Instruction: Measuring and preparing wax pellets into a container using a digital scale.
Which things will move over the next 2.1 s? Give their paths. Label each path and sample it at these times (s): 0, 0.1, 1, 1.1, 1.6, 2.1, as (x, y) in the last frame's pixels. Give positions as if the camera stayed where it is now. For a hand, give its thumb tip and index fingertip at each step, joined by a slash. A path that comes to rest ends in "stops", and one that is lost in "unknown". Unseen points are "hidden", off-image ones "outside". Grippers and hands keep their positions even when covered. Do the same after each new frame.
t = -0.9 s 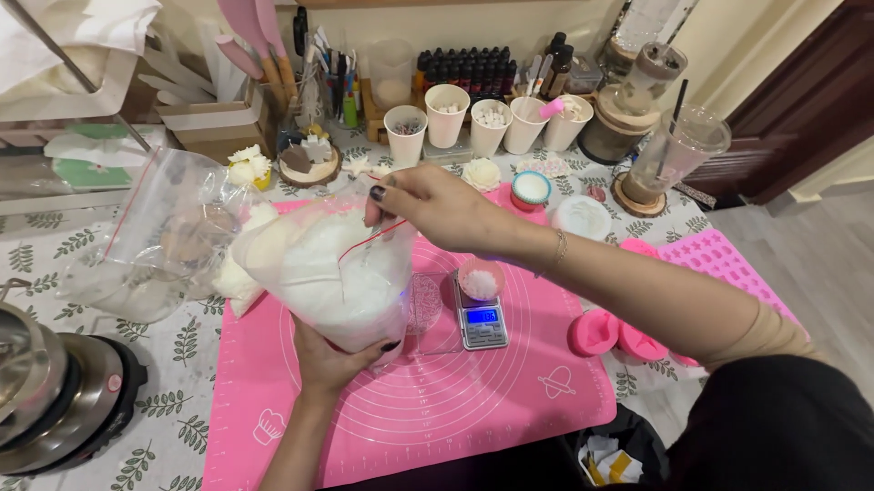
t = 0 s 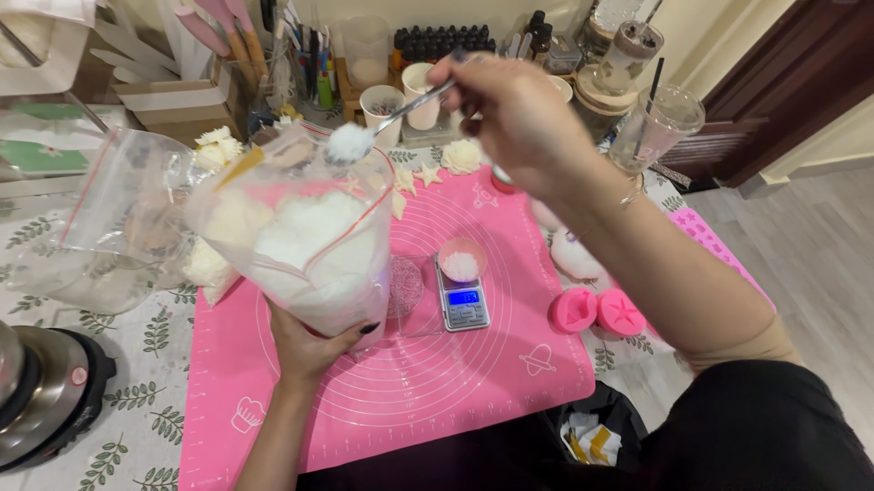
metal spoon: (393, 116) (434, 103) (505, 233) (507, 231) (350, 122) (343, 217)
left hand: (368, 322)/(291, 265) (367, 322)/(295, 268) (363, 321)/(310, 279) stops
right hand: (462, 65)/(441, 82) (507, 57)/(486, 73) (538, 228)/(523, 229) (553, 210)/(536, 217) (422, 75)/(396, 86) (345, 176)/(341, 201)

